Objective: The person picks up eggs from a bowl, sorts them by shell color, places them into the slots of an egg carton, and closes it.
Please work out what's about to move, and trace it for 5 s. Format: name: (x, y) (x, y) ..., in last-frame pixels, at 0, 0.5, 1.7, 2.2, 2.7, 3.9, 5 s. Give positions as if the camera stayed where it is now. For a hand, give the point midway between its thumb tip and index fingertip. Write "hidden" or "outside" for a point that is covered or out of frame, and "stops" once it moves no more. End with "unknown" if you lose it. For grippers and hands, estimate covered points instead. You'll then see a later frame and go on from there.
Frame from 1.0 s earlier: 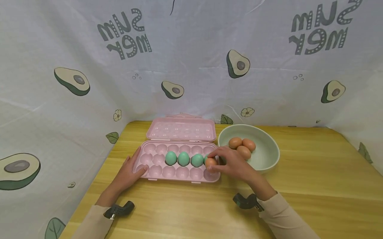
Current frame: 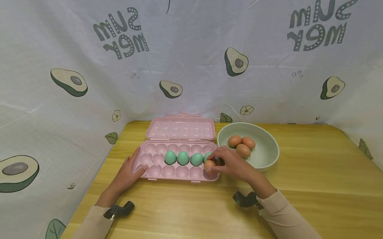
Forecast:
right hand: (216, 167) (216, 168) (225, 155) (237, 146) (244, 142) (251, 142) (248, 150)

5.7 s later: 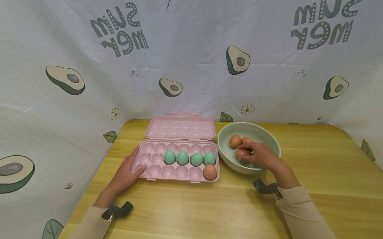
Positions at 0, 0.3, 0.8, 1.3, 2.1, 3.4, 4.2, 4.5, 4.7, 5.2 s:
brown egg: (242, 155) (242, 155) (242, 154) (241, 151) (238, 148) (227, 147) (222, 148) (215, 151) (212, 151) (205, 156)
right hand: (247, 154) (248, 154) (249, 155) (248, 149) (246, 146) (234, 143) (228, 146) (221, 150) (218, 150) (210, 154)

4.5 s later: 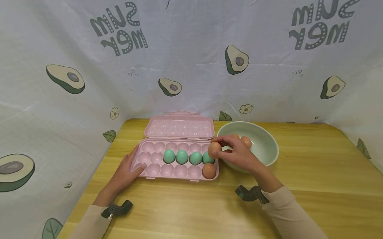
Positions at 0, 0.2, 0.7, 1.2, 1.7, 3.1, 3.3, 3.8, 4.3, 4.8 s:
brown egg: (214, 150) (212, 150) (205, 154) (201, 159) (198, 162) (195, 171) stops
right hand: (220, 148) (217, 149) (210, 153) (206, 157) (204, 160) (202, 164) (203, 164) (205, 162) (209, 157) (223, 146)

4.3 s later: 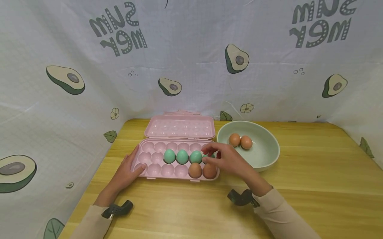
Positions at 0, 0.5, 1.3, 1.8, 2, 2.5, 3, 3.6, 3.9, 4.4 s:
brown egg: (246, 142) (246, 142) (246, 142) (246, 142) (246, 142) (246, 142) (244, 144) (241, 150) (239, 153) (238, 154)
right hand: (209, 157) (223, 146) (242, 136) (250, 134) (252, 134) (253, 135) (252, 138) (247, 146) (244, 150) (243, 153)

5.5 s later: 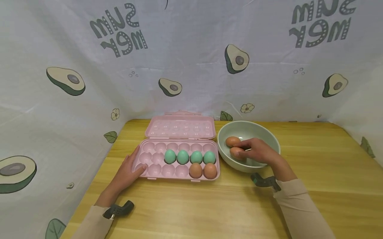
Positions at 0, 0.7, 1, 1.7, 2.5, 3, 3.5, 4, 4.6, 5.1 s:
brown egg: (237, 153) (235, 147) (233, 146) (228, 142) (204, 147) (196, 147) (188, 153) (185, 157) (183, 162) (183, 163)
right hand: (243, 151) (242, 145) (241, 143) (234, 138) (210, 143) (202, 143) (193, 151) (190, 155) (189, 159) (189, 162)

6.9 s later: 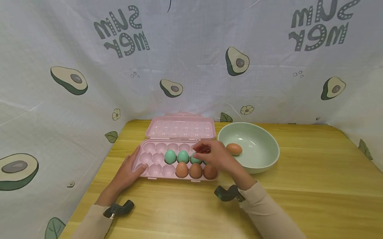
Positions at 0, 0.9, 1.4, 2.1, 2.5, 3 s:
right hand: (200, 154) (231, 138) (237, 138) (239, 141) (239, 142) (238, 145)

